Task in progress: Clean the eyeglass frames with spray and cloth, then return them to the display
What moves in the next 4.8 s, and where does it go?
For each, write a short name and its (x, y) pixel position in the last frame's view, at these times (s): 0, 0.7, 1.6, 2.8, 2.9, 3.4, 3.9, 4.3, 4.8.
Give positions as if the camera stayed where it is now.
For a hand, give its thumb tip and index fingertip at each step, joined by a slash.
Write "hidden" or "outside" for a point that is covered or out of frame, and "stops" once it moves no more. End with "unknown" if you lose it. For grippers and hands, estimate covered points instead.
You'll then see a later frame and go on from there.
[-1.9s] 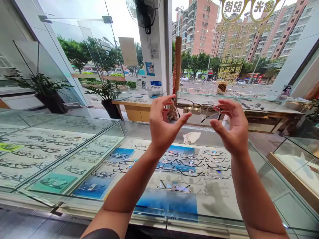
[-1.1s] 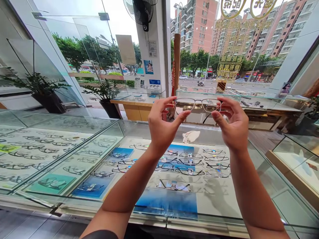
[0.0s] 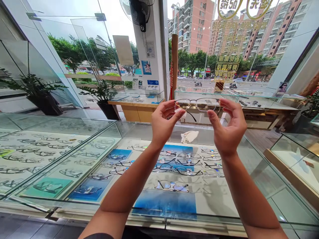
thin metal-framed eyeglasses: (196, 104) (193, 104) (189, 104) (191, 104) (191, 104) (191, 104) (191, 105) (191, 104) (188, 104)
left hand: (186, 112)/(176, 103) (186, 111)/(172, 103) (183, 110)/(167, 99) (182, 109)/(171, 99) (182, 109)/(171, 100) (182, 109)/(172, 101) (185, 113)/(169, 100) (182, 110)/(169, 97) (180, 109)/(168, 96)
right hand: (209, 111)/(219, 100) (209, 111)/(215, 99) (202, 113)/(209, 103) (206, 112)/(214, 101) (206, 112)/(214, 101) (208, 113)/(214, 101) (211, 112)/(212, 102) (213, 114)/(216, 101) (208, 115)/(210, 101)

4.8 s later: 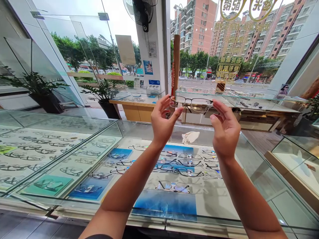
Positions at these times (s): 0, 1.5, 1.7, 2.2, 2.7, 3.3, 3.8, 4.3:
thin metal-framed eyeglasses: (191, 104) (195, 109) (196, 109) (194, 108) (193, 110) (195, 111) (196, 123) (184, 124)
left hand: (182, 109)/(171, 96) (189, 120)/(167, 101) (190, 119)/(169, 101) (187, 111)/(176, 104) (185, 111)/(172, 102) (190, 116)/(179, 103) (193, 126)/(187, 109) (178, 128)/(173, 121)
right hand: (212, 116)/(214, 102) (224, 111)/(223, 103) (225, 110)/(221, 104) (217, 107)/(212, 110) (214, 109)/(211, 111) (217, 112)/(215, 108) (203, 119)/(200, 120) (191, 128)/(191, 130)

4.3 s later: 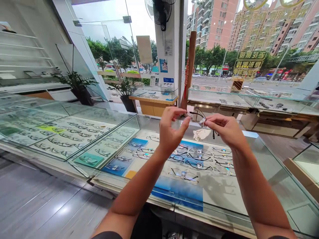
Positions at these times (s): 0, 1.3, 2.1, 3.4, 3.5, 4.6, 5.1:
thin metal-framed eyeglasses: (198, 118) (157, 138) (157, 137) (201, 131) (201, 133) (203, 139) (201, 136)
left hand: (193, 121)/(188, 114) (154, 141)/(153, 141) (153, 141)/(156, 138) (202, 131)/(198, 132) (202, 134)/(199, 135) (203, 140)/(201, 141) (200, 137)/(198, 139)
right hand: (205, 122)/(204, 124) (207, 194)/(211, 204) (255, 202)/(250, 207) (209, 139)/(208, 146) (206, 138)/(205, 144) (204, 143)/(204, 144) (218, 138)/(216, 139)

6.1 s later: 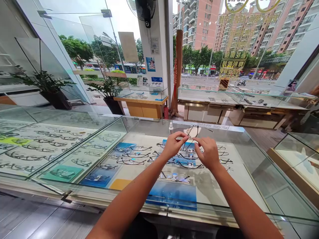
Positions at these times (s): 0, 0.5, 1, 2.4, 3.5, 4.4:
thin metal-framed eyeglasses: (192, 136) (193, 137) (177, 132) (206, 134) (206, 133) (193, 146)
small white spray bottle: (171, 128) (171, 128) (171, 128) (171, 127) (176, 125) (185, 139)
left hand: (190, 138)/(188, 139) (191, 139)/(189, 140) (179, 129)/(179, 131) (173, 129)/(174, 130) (180, 122)/(179, 121) (187, 132)/(186, 141)
right hand: (195, 144)/(192, 139) (196, 144)/(194, 141) (196, 144)/(196, 144) (199, 140)/(196, 135) (201, 138)/(197, 136) (192, 147)/(188, 150)

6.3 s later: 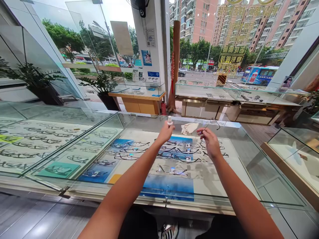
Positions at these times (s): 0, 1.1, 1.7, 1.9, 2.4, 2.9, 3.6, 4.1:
thin metal-framed eyeglasses: (205, 131) (212, 129) (211, 127) (211, 127) (211, 128) (208, 121) (210, 109) (210, 108)
small white spray bottle: (170, 123) (162, 126) (162, 126) (162, 126) hidden hidden hidden hidden
beige cleaning cloth: (189, 128) (189, 128) (195, 127) (193, 125) (186, 127) (181, 121) (182, 122) (185, 123)
left hand: (174, 126)/(173, 125) (189, 126)/(189, 124) (191, 127)/(188, 124) (189, 120)/(186, 119) (191, 117)/(190, 120) (185, 106)/(186, 107) (186, 116)/(190, 107) (188, 107)/(189, 106)
right hand: (203, 131)/(198, 132) (210, 127)/(205, 127) (209, 126)/(203, 127) (209, 126)/(203, 127) (209, 127)/(204, 127) (209, 118)/(203, 120) (212, 101)/(206, 104) (213, 101)/(205, 104)

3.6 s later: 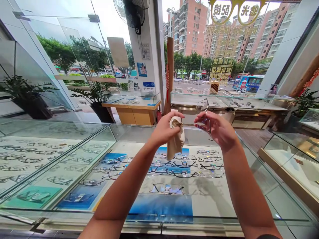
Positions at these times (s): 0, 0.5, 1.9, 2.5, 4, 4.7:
thin metal-framed eyeglasses: (203, 121) (204, 121) (197, 125) (189, 123) (183, 124) (183, 128)
beige cleaning cloth: (175, 137) (178, 138) (188, 138) (181, 127) (181, 125) (180, 128)
left hand: (180, 129)/(184, 120) (182, 120)/(183, 118) (188, 124)/(188, 125) (181, 114)/(179, 114) (184, 115)/(183, 122) (179, 115)/(180, 121)
right hand: (205, 113)/(199, 117) (205, 114)/(198, 117) (198, 124)/(193, 131) (190, 123)/(185, 130) (183, 126)/(179, 133) (184, 130)/(181, 134)

